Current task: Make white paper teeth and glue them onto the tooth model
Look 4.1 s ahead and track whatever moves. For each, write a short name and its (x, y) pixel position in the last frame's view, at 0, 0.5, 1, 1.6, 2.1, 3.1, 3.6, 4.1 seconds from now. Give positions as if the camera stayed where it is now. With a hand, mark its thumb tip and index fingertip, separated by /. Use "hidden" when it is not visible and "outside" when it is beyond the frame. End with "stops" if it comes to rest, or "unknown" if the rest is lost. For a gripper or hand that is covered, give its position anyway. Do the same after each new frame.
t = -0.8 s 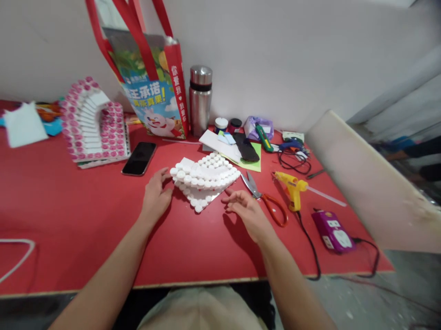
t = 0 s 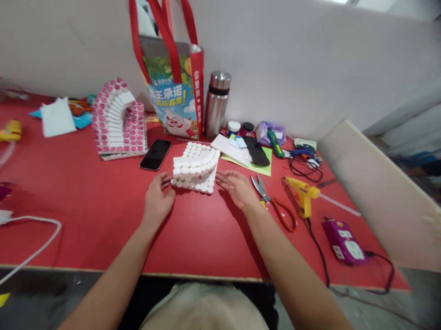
white paper tooth model: (196, 169) (199, 169) (203, 166) (194, 173) (184, 168) (182, 159) stops
left hand: (172, 190)/(168, 173) (180, 188)/(171, 172) (189, 187)/(184, 174) (176, 189)/(168, 180) (164, 183)/(161, 181) (182, 196)/(177, 191) (185, 199)/(186, 196) (250, 222)/(255, 236)
right hand: (222, 177)/(226, 174) (226, 177)/(231, 173) (229, 179)/(233, 173) (229, 180)/(229, 174) (230, 179)/(231, 175) (206, 185)/(206, 179) (213, 170)/(216, 177) (262, 188)/(265, 199)

